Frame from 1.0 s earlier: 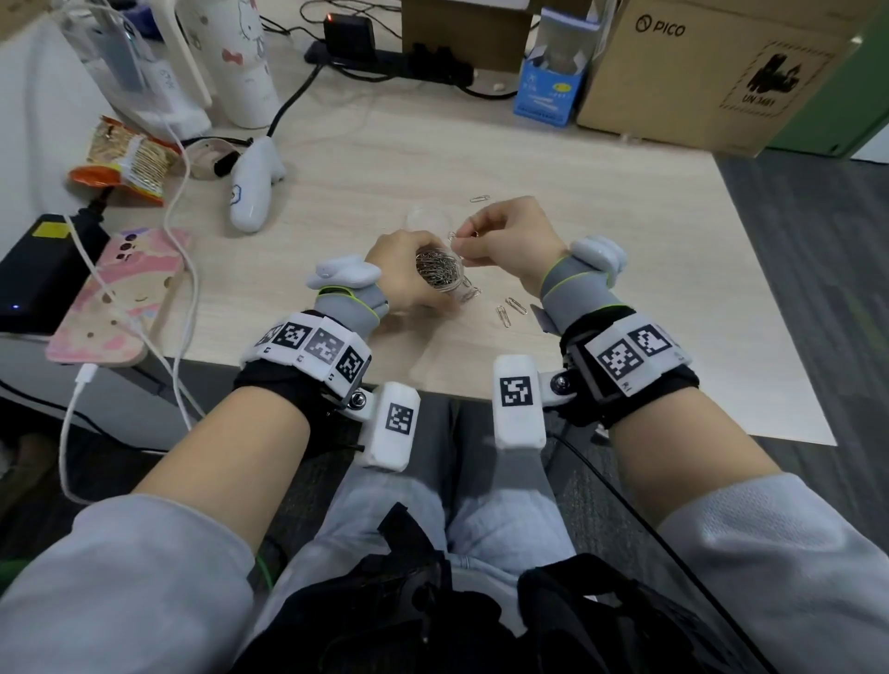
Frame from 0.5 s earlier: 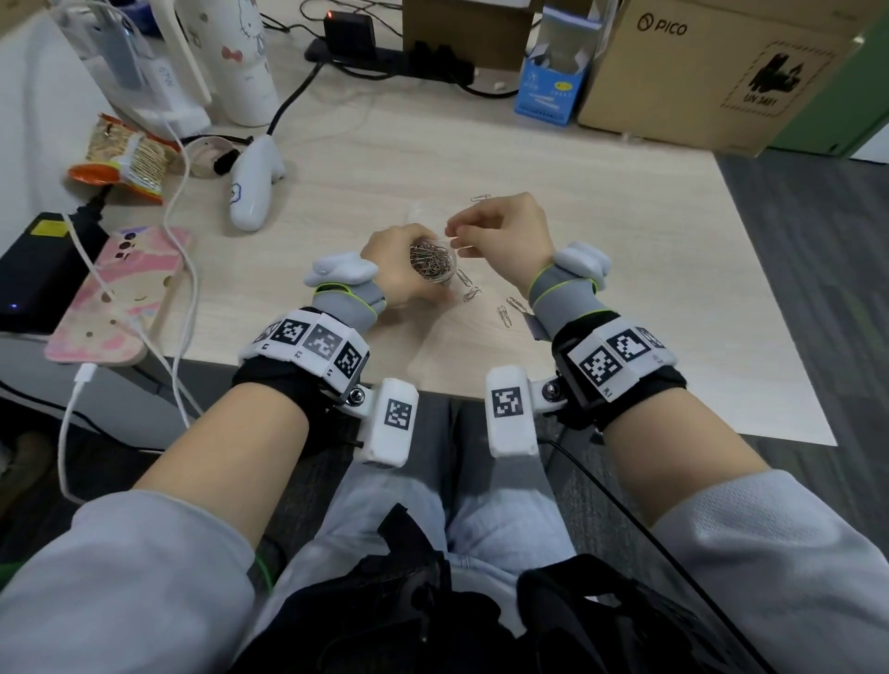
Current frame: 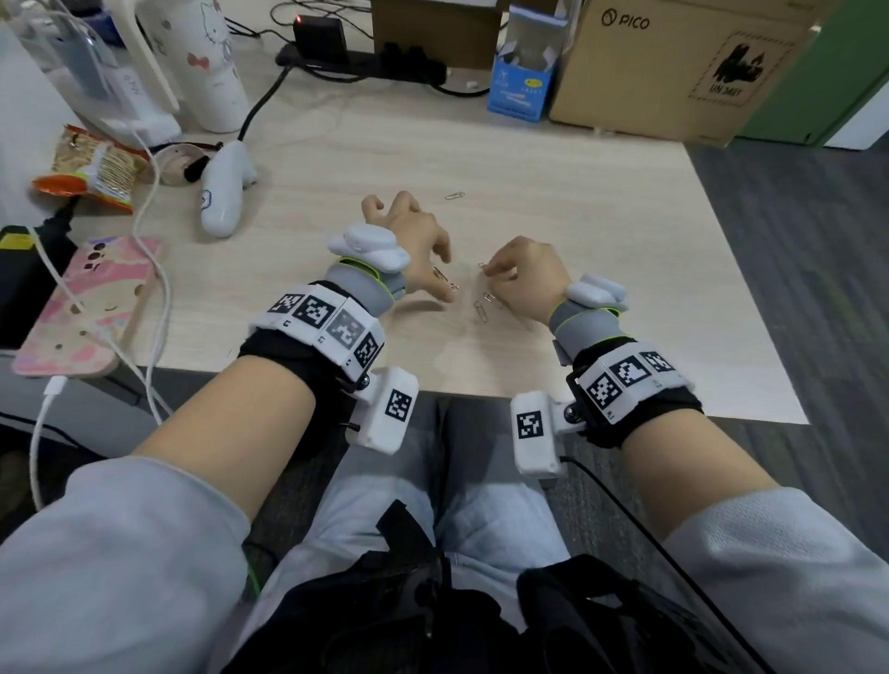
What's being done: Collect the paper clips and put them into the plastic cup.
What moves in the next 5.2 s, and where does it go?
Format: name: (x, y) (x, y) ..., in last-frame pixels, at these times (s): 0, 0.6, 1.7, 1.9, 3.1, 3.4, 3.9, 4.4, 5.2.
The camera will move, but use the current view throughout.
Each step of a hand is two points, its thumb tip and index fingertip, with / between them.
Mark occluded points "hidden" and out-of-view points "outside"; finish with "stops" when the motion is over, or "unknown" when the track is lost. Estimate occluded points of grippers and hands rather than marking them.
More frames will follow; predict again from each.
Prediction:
metal paper clip: (454, 196) (454, 196) (454, 196) (454, 196) (454, 196) (454, 196) (449, 193) (437, 211) hidden
metal paper clip: (489, 297) hidden (434, 248) (410, 239) hidden hidden hidden hidden hidden
metal paper clip: (453, 286) (460, 282) (409, 251) hidden hidden hidden hidden hidden hidden
left hand: (460, 304)/(447, 268) (450, 289)/(436, 285) (405, 249)/(398, 239) (406, 245)/(397, 232) (381, 222)/(393, 233) (379, 228)/(394, 244) (379, 222)/(397, 241) (379, 222)/(396, 246) (378, 224)/(396, 237)
right hand: (496, 276)/(484, 274) (484, 299)/(493, 287) (442, 258)/(445, 260) (419, 245)/(425, 244) (416, 243)/(430, 246) (449, 207)/(443, 209) (454, 205)/(450, 199) (439, 206)/(434, 209) (414, 246)/(428, 255)

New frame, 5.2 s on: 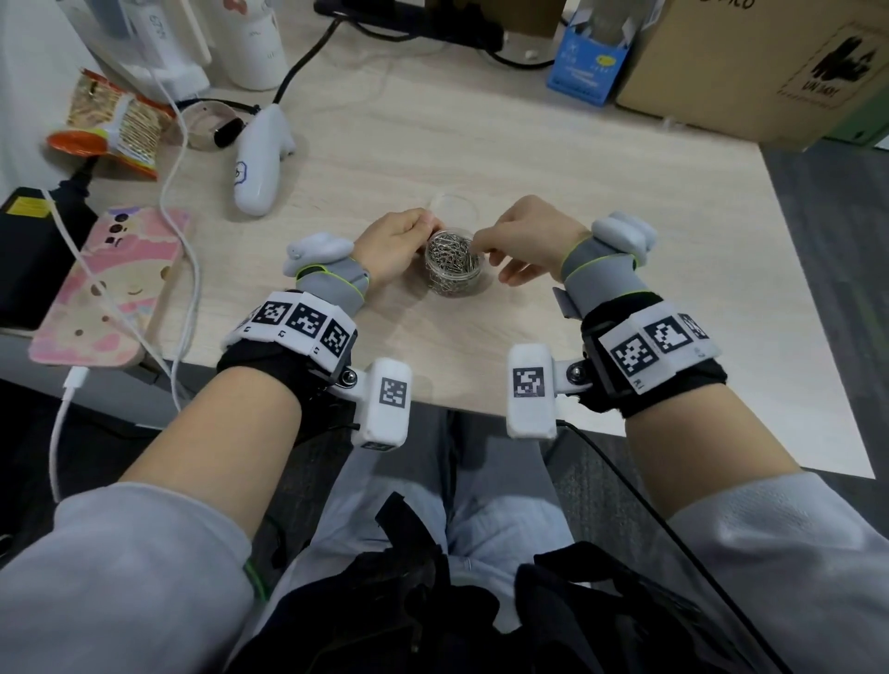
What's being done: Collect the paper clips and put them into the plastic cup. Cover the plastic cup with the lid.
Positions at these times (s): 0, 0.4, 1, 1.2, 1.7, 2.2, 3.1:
clear plastic cup of paper clips: (453, 261) (453, 261) (454, 264) (453, 260) (486, 252) (525, 253) (549, 211)
clear round plastic lid: (453, 213) (453, 213) (499, 213) (516, 214) (500, 243) (536, 240) (562, 201)
left hand: (429, 216)/(447, 231) (432, 220)/(449, 237) (427, 285)/(449, 241) (473, 304)/(460, 245) (511, 281)/(508, 234) (543, 296)/(543, 252) (577, 258)/(576, 219)
right hand: (471, 247)/(484, 257) (464, 208)/(482, 238) (519, 220)/(524, 204) (510, 223)/(502, 212) (481, 267)/(514, 248) (529, 270)/(527, 210) (542, 212)/(557, 207)

